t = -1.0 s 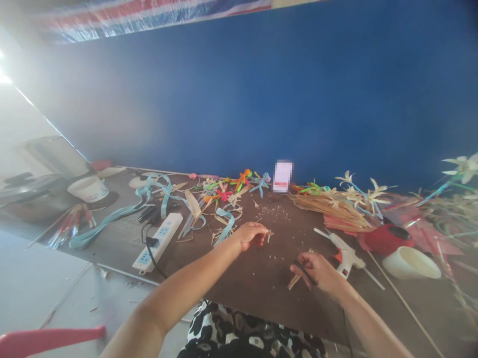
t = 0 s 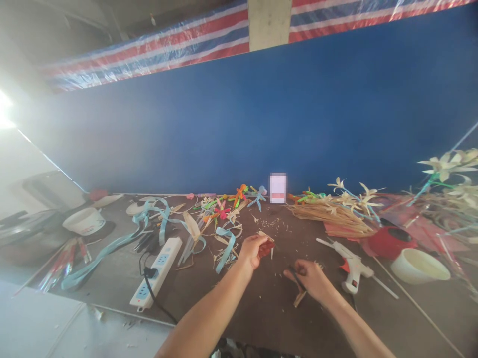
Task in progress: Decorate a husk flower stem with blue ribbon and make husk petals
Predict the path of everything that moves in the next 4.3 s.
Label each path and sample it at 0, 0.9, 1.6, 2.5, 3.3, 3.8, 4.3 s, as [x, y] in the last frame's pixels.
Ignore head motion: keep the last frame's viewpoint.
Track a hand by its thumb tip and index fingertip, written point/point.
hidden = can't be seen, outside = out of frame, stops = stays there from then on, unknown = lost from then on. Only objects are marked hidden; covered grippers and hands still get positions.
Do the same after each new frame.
black-handled scissors: [292, 272] [295, 252] [296, 253] [290, 255] [294, 288] stops
small husk petal pieces: [266, 237] [277, 250] [277, 252] [278, 253] [270, 246] stops
left hand: [268, 238]/[268, 239] [283, 253]/[280, 256] [281, 252]/[281, 254] [279, 253]/[278, 255] [269, 244]/[270, 248] stops
right hand: [286, 273]/[300, 277] [284, 255]/[289, 253] [284, 256]/[290, 256] [280, 256]/[287, 254] [287, 290]/[301, 293] stops

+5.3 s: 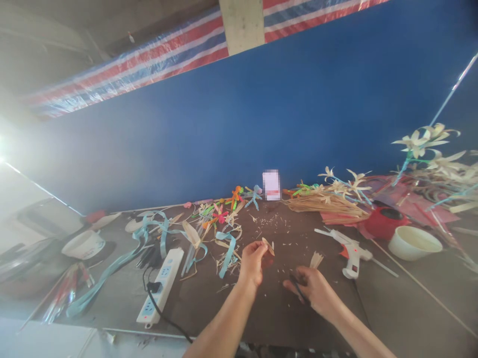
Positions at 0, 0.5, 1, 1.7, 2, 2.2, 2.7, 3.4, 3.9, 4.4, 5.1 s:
black-handled scissors: [294, 281] [293, 280] [294, 279] [294, 255] [292, 255] [290, 258] [278, 267] [289, 264] [299, 278] stops
small husk petal pieces: [267, 245] [269, 246] [270, 248] [276, 253] [278, 256] [279, 255] [276, 262] [279, 260] [268, 252] stops
left hand: [268, 245]/[268, 248] [268, 246]/[268, 248] [268, 248]/[268, 251] [277, 256]/[278, 257] [278, 258]/[280, 257] [280, 259]/[280, 263] [279, 257]/[280, 263] [279, 260]/[281, 264] [268, 248]/[270, 257] stops
right hand: [285, 282]/[302, 287] [285, 281]/[301, 287] [285, 278]/[301, 286] [283, 262]/[289, 258] [283, 263]/[291, 263] [289, 264]/[291, 260] [291, 270]/[284, 262] [281, 265]/[288, 262] [297, 288]/[307, 287] [298, 291]/[311, 292] [297, 289]/[311, 292]

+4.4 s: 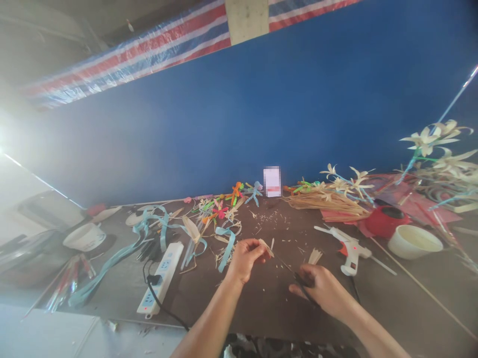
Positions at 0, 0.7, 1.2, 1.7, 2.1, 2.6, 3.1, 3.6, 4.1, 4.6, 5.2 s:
black-handled scissors: [297, 276] [296, 276] [294, 274] [294, 274] [296, 277] [296, 277] [300, 277] [294, 255] [295, 254] [292, 259] [293, 268]
small husk petal pieces: [267, 248] [267, 249] [269, 251] [272, 253] [271, 253] [275, 257] [275, 258] [277, 258] [281, 258] [281, 263] [276, 260]
left hand: [267, 246]/[269, 253] [266, 246]/[267, 250] [267, 248]/[267, 254] [271, 251]/[270, 256] [270, 249]/[271, 254] [273, 253]/[273, 259] [276, 255]/[277, 259] [279, 258]/[278, 260] [280, 258]/[284, 257] [281, 262]/[284, 262] [275, 256]/[277, 260]
right hand: [296, 287]/[309, 287] [295, 285]/[309, 287] [293, 285]/[308, 287] [291, 284]/[307, 287] [296, 287]/[311, 290] [294, 288]/[310, 291] [291, 280]/[304, 285] [282, 263]/[286, 260] [287, 264]/[285, 261] [286, 268]/[283, 262] [284, 271]/[291, 267]

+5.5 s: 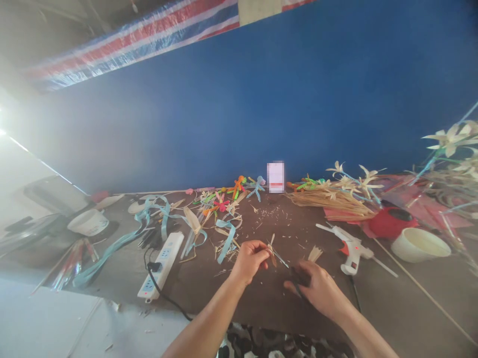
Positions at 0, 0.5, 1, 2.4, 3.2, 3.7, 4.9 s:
black-handled scissors: [293, 272] [298, 282] [296, 281] [315, 292] hidden hidden [382, 295]
small husk petal pieces: [272, 256] [273, 258] [275, 260] [269, 252] [265, 252] [267, 250] [265, 248]
left hand: [271, 251]/[271, 254] [273, 256]/[274, 258] [276, 256]/[275, 260] [269, 245]/[269, 252] [265, 243]/[265, 249] [267, 245]/[268, 250] [269, 251]/[270, 252]
right hand: [290, 281]/[301, 282] [291, 288]/[306, 291] [290, 290]/[305, 293] [304, 293]/[321, 306] unknown

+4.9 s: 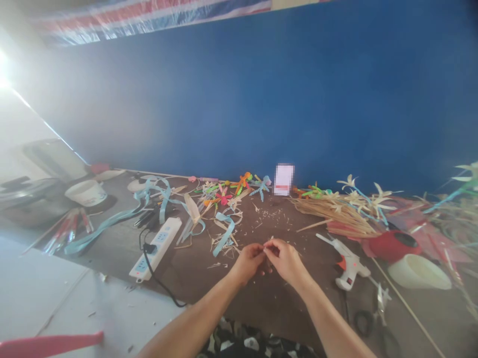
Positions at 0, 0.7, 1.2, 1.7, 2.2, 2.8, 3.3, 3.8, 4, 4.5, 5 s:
thin wooden stick: [404, 303] [404, 303] [347, 274] [311, 256] [279, 241] [279, 242] [265, 244] [269, 248] [273, 258] [308, 250] [269, 251]
right hand: [269, 250]/[266, 250] [301, 251]/[296, 249] unknown

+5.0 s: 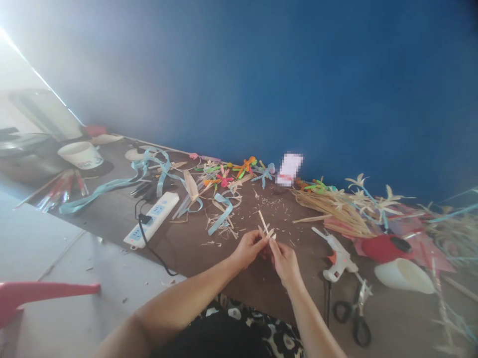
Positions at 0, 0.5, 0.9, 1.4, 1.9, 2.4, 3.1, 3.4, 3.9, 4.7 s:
thin wooden stick: [269, 237] [281, 246] [286, 232] [285, 218] [281, 222] [277, 226] [277, 227] [276, 227] [277, 229] [294, 235]
left hand: [269, 238]/[268, 243] [270, 238]/[268, 242] [266, 234]/[264, 239] [265, 232]/[267, 237] [265, 232]/[267, 238] [270, 236]/[270, 239] [270, 238]/[269, 242] [269, 239]/[269, 243] [269, 237]/[269, 241] [265, 228]/[268, 226]
right hand: [271, 241]/[270, 255] [285, 237]/[286, 251] [276, 231]/[277, 240] [277, 225]/[275, 226] [272, 230]/[270, 235] [272, 236]/[274, 244] [273, 240]/[272, 242] [272, 240]/[272, 244] [270, 241]/[272, 245] [283, 234]/[285, 237]

